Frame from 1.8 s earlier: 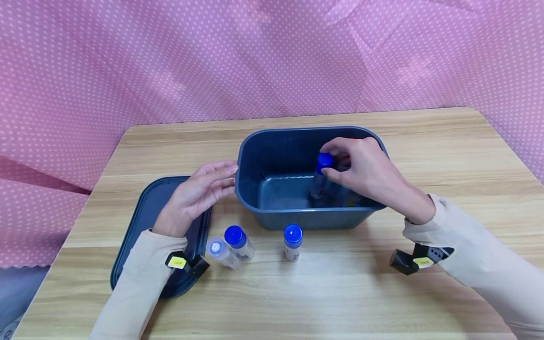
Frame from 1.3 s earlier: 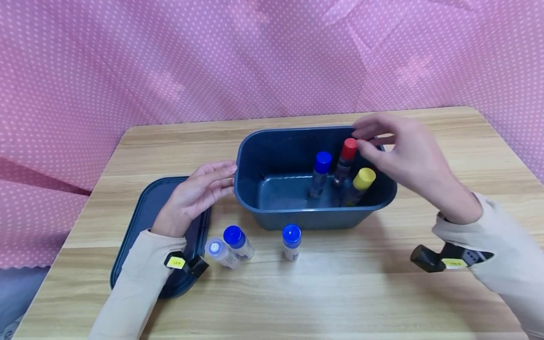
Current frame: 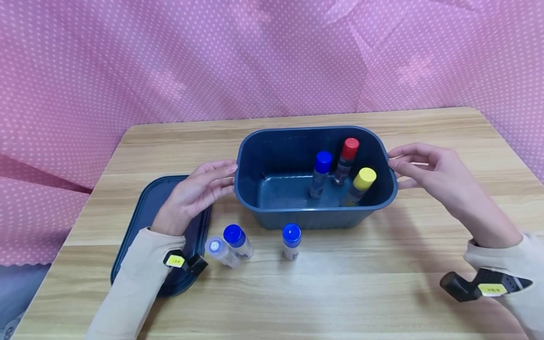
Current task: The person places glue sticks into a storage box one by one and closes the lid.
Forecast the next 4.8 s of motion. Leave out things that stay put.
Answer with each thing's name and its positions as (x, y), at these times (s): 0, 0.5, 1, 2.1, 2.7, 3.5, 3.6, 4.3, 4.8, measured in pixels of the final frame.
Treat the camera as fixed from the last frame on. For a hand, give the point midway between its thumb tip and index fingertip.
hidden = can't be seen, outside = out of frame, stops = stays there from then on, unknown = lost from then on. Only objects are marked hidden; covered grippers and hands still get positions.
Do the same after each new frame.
clear glue stick with translucent cap: (223, 252) (223, 252) (223, 252) (221, 251) (221, 251) (202, 224) (200, 218) (209, 176) (212, 161)
left hand: (236, 167) (214, 177) (199, 205) (222, 249) (215, 246) (196, 219) (194, 211) (200, 164) (204, 144)

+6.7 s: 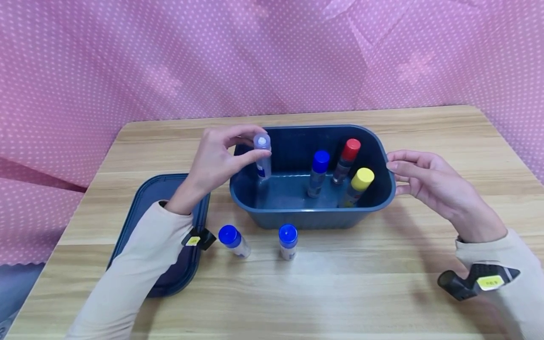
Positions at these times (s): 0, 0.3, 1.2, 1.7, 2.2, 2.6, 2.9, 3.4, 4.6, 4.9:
clear glue stick with translucent cap: (264, 157) (269, 164) stops
left hand: (263, 145) (268, 151) (268, 157) (266, 152) (260, 154) (242, 170) (229, 195) (231, 237) (228, 236) (227, 233)

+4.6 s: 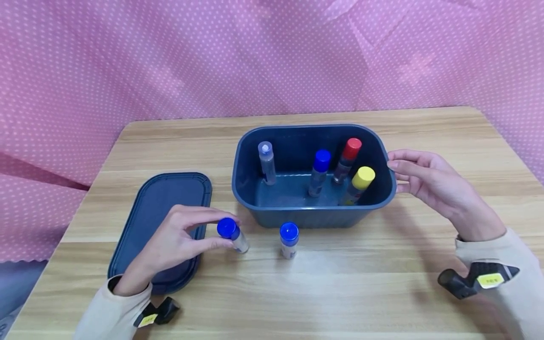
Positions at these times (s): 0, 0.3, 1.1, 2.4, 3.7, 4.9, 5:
clear glue stick with blue cap: (233, 236) (231, 234) (236, 222) (244, 167) (261, 185) (263, 189) (263, 190)
left hand: (230, 233) (228, 229) (236, 215) (239, 153) (262, 181) (264, 191) (264, 193)

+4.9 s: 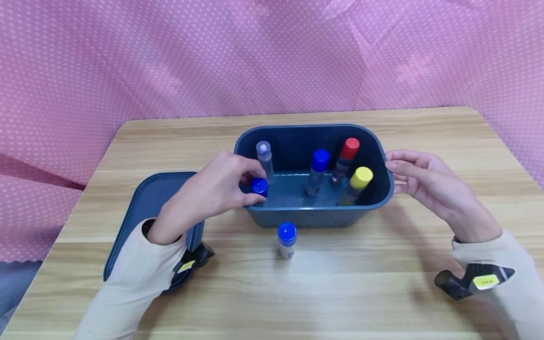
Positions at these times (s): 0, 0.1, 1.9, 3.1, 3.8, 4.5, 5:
clear glue stick with blue cap: (260, 191) (260, 192) (266, 202) stops
left hand: (261, 193) (262, 194) (270, 231) (290, 242) (289, 238) (291, 239) (288, 234)

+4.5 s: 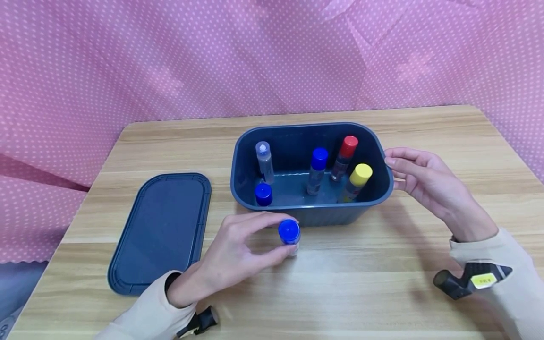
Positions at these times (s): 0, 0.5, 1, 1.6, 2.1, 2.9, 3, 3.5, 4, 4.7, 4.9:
clear glue stick with blue cap: (290, 237) (287, 232) (289, 224) (294, 217) (295, 208) (288, 195) (287, 193) (278, 179) (278, 161) (284, 154) (286, 158)
left hand: (290, 236) (287, 230) (290, 222) (295, 211) (292, 200) (279, 192) (275, 192) (273, 168) (274, 147) (281, 144) (283, 147)

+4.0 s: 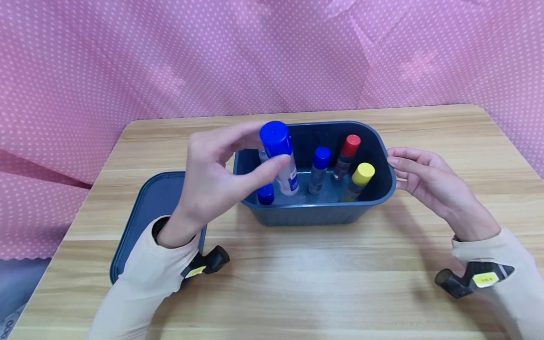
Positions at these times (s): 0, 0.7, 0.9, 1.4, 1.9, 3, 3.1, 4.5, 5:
clear glue stick with blue cap: (281, 159) (287, 153) (288, 156) (290, 158) (290, 169) stops
left hand: (277, 145) (284, 142) (286, 146) (288, 148) (291, 161) (291, 166) (290, 166) (293, 156) (292, 154)

